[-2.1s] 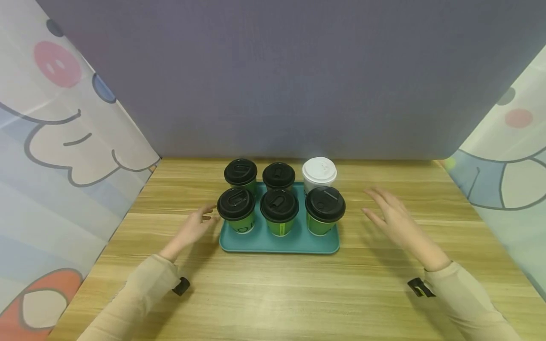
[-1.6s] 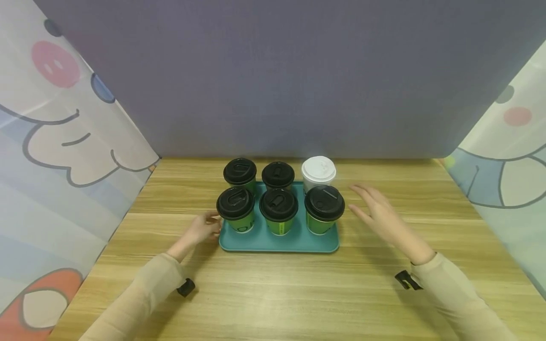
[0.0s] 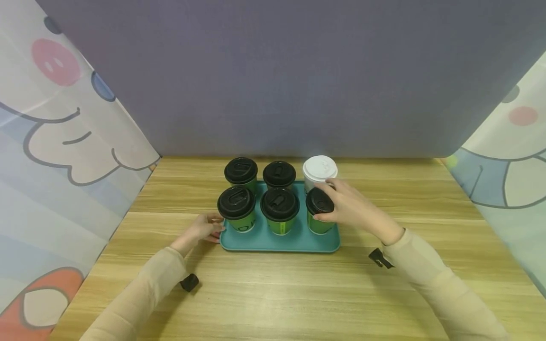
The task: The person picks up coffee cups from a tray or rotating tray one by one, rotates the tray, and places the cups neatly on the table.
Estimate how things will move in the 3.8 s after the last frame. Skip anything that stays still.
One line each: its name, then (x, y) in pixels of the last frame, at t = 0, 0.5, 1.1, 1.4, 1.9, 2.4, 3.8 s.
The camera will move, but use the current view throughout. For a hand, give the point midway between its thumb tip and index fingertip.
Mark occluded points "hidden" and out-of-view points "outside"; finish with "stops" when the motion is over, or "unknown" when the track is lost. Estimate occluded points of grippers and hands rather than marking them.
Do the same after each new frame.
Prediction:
green coffee cup with black lid: (323, 209) (323, 210) (324, 209) (324, 211) (334, 202) (357, 194) (402, 177)
right hand: (316, 203) (315, 206) (315, 208) (315, 209) (329, 200) (353, 186) (401, 163)

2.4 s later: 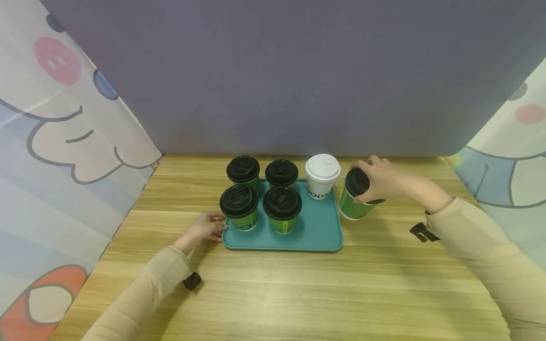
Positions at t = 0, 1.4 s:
green coffee cup with black lid: (361, 193) (406, 176)
right hand: (356, 185) (405, 162)

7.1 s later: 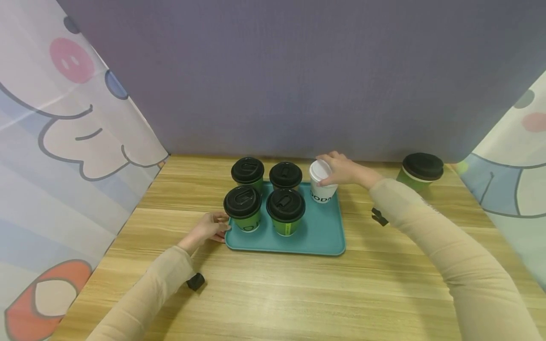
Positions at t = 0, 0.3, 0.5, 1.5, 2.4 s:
white coffee cup with white lid: (325, 180) (325, 180) (325, 180) (332, 170) (355, 166)
right hand: (320, 171) (319, 172) (319, 173) (329, 160) (354, 154)

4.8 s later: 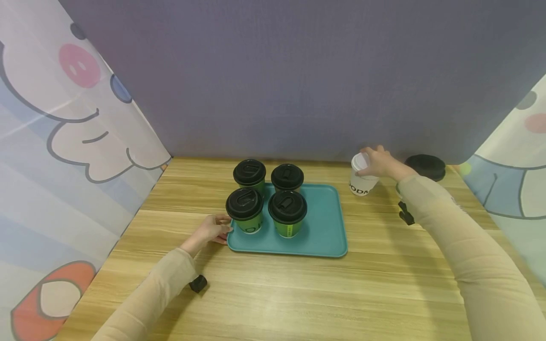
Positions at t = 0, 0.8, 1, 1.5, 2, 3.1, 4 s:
right hand: (363, 162) (363, 159) (362, 157) (348, 162) (333, 170) (296, 189) (276, 208)

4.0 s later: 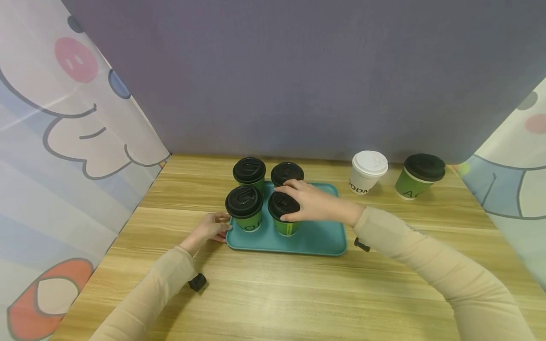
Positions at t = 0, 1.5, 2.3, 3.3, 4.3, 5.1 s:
green coffee cup with black lid: (288, 212) (287, 213) (294, 208) (330, 203) (370, 201) (397, 201)
right hand: (276, 206) (274, 215) (284, 208) (325, 200) (370, 196) (400, 194)

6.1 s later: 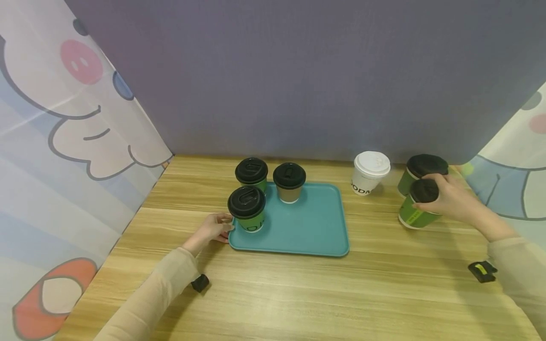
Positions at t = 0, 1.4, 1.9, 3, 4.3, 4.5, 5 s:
green coffee cup with black lid: (423, 204) (435, 206) stops
right hand: (428, 194) (442, 195) (442, 195) (436, 186) (374, 183) (362, 180) (341, 177)

